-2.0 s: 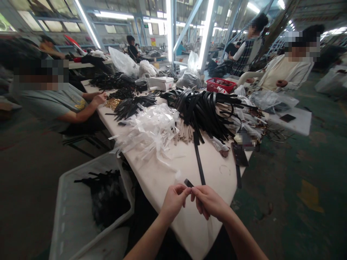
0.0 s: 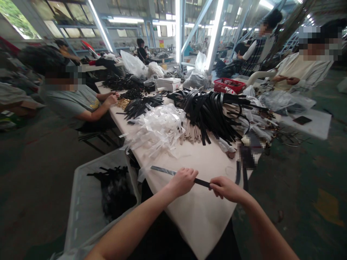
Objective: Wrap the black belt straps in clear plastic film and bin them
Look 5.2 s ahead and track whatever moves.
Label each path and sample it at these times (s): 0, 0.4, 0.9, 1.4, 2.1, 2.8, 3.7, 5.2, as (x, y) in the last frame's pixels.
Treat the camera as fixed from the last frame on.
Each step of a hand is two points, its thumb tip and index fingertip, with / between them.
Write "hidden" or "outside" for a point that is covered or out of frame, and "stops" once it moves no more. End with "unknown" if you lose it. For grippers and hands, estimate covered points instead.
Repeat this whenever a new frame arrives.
black belt strap: (209, 186) (210, 184) (208, 187) (212, 186) (211, 186) (204, 183) (182, 174) (172, 170)
clear plastic sleeve: (153, 168) (157, 170) (163, 175) (166, 172) (166, 171) (169, 173) (170, 172) (191, 170)
left hand: (193, 179)/(194, 177) (194, 179)/(191, 180) (197, 184)/(194, 184) (192, 182)/(192, 180) (191, 178)/(191, 179) (192, 179)/(191, 178) (200, 181)/(198, 179) (128, 166)/(127, 167)
right hand: (210, 185)/(210, 192) (211, 183)/(213, 190) (209, 185)/(211, 192) (212, 188)/(210, 182) (208, 185)/(211, 191) (206, 185)/(208, 190) (205, 181)/(206, 185) (174, 172)/(176, 173)

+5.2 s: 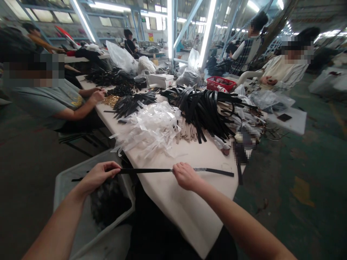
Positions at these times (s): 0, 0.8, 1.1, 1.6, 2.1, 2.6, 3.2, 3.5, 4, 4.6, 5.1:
black belt strap: (170, 170) (182, 170) (178, 169) (188, 168) stops
clear plastic sleeve: (190, 170) (199, 171) (187, 169) (196, 169) (199, 170) stops
black belt strap: hidden hidden hidden (196, 121) (206, 135) (214, 159) (219, 160) (218, 163) (217, 172) (215, 177) (217, 181)
clear plastic sleeve: hidden hidden hidden hidden (174, 154) (181, 164) (185, 162) stops
left hand: (123, 170)/(121, 171) (209, 172)/(208, 171) (201, 171)/(201, 171) (188, 159)/(188, 152) (184, 167)/(187, 166) (190, 181)/(192, 179) (192, 179)/(193, 182) (199, 182)/(200, 184) (191, 172)/(191, 175) (191, 171)/(192, 178) (193, 175)/(193, 182)
right hand: (173, 173)/(174, 173) (226, 172)/(225, 168) (236, 166)/(231, 162) (199, 136)/(201, 135) (214, 156)/(209, 155) (211, 180)/(206, 187) (201, 182)/(199, 187) (200, 179)/(199, 190) (203, 182)/(199, 188) (197, 181)/(194, 188) (196, 181)/(194, 189)

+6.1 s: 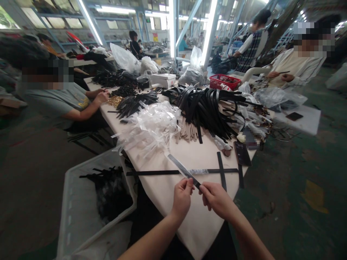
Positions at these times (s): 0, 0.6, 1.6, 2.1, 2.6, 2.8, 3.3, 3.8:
black belt strap: (220, 192) (215, 192) (214, 188) (206, 187) (204, 189) (204, 189) (216, 172) (185, 171)
clear plastic sleeve: (170, 156) (166, 159) (173, 172) (172, 177) (171, 180) (170, 183) (202, 170) (185, 171)
left hand: (190, 179)/(192, 189) (193, 179)/(195, 189) (195, 181)/(195, 181) (196, 182)/(194, 184) (201, 185)/(196, 187) (200, 187)/(198, 191) (170, 173)/(175, 169) (127, 166)/(129, 165)
right hand: (201, 186)/(203, 197) (206, 189)/(207, 199) (212, 188)/(212, 196) (209, 189)/(211, 196) (210, 191)/(210, 197) (211, 192)/(208, 192) (239, 180)/(237, 183) (228, 177)/(228, 180)

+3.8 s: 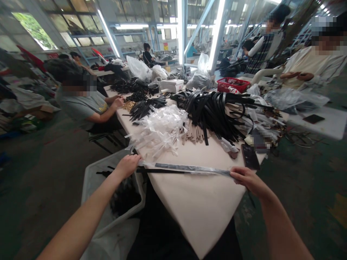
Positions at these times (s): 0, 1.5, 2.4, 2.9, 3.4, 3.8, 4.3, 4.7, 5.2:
black belt strap: (185, 172) (185, 172) (185, 172) (185, 172) (185, 172) (185, 172) (185, 172) (180, 177) (179, 173)
clear plastic sleeve: (199, 173) (199, 173) (199, 173) (199, 173) (199, 173) (199, 173) (193, 173) (189, 174) (193, 175)
black belt strap: (190, 168) (211, 177) (204, 176) (188, 171) (202, 170) (200, 172) (192, 169) (199, 170) (196, 169)
clear plastic sleeve: (190, 168) (178, 166) (171, 165) (171, 166) (182, 164) (179, 167) (179, 165) (192, 168) (194, 168)
left hand: (138, 161)/(140, 161) (200, 172)/(200, 172) (204, 175)/(202, 175) (202, 177)/(202, 175) (199, 171)/(200, 171) (203, 174)/(203, 173) (208, 180)/(208, 173) (165, 189)/(168, 182) (161, 166)/(164, 164)
right hand: (231, 175)/(231, 179) (218, 180)/(219, 185) (209, 180)/(211, 186) (211, 180)/(213, 185) (215, 178)/(216, 183) (211, 178)/(213, 184) (211, 176)/(214, 183) (222, 178)/(224, 184) (224, 175)/(229, 180)

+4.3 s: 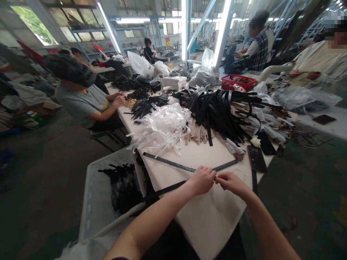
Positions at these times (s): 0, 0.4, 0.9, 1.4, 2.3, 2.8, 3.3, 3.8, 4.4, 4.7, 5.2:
black belt strap: (184, 182) (186, 182) (185, 176) (185, 176) (185, 176) (185, 176) (185, 176) (185, 176) (191, 169) (189, 170) (194, 167)
clear plastic sleeve: (201, 175) (195, 178) (199, 179) (203, 176) (203, 176) (203, 176) (203, 176) (203, 176) (202, 168) stops
black belt strap: (196, 171) (204, 173) (201, 171) (193, 164) (179, 165) (183, 166) (191, 169) (192, 172) (190, 165) (189, 167) (198, 164)
clear plastic sleeve: (183, 167) (197, 170) (199, 170) (195, 164) (197, 167) (198, 161) (216, 173) (203, 173) (201, 164) (198, 167) (197, 164)
black belt strap: hidden hidden hidden hidden hidden hidden hidden hidden (208, 126) (207, 125) (213, 144)
left hand: (214, 183)/(214, 177) (168, 192)/(172, 185) (164, 168)/(168, 166) (151, 157)/(151, 156) (128, 166)/(122, 166) (149, 157)/(146, 153) (207, 171)/(207, 173) (194, 180)/(195, 171) (186, 172)/(192, 164) (182, 171)/(193, 164) (186, 154)/(188, 147)
right hand: (217, 180)/(220, 187) (228, 182)/(230, 188) (231, 179)/(235, 184) (229, 173)/(231, 176) (183, 165)/(183, 166) (224, 167)/(226, 169) (246, 177)/(244, 178) (237, 180)/(231, 169) (213, 145)/(214, 143) (207, 139)/(210, 134) (235, 167)/(233, 163)

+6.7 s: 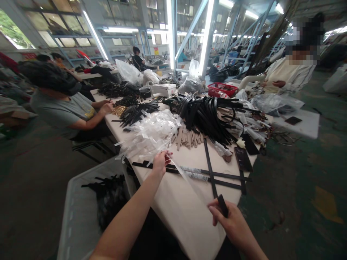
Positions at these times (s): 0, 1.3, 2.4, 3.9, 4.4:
black belt strap: (213, 182) (213, 179) (213, 188) (217, 189) (221, 188)
clear plastic sleeve: (184, 177) (166, 171) (169, 179) (161, 175) (154, 180)
left hand: (168, 152)/(168, 152) (150, 154)/(149, 155) (190, 189)/(190, 193) (181, 189)/(181, 196) (181, 188)/(185, 196)
right hand: (210, 207)/(208, 209) (199, 194)/(199, 194) (200, 197)/(199, 202) (196, 199)/(199, 209) (194, 192)/(197, 201)

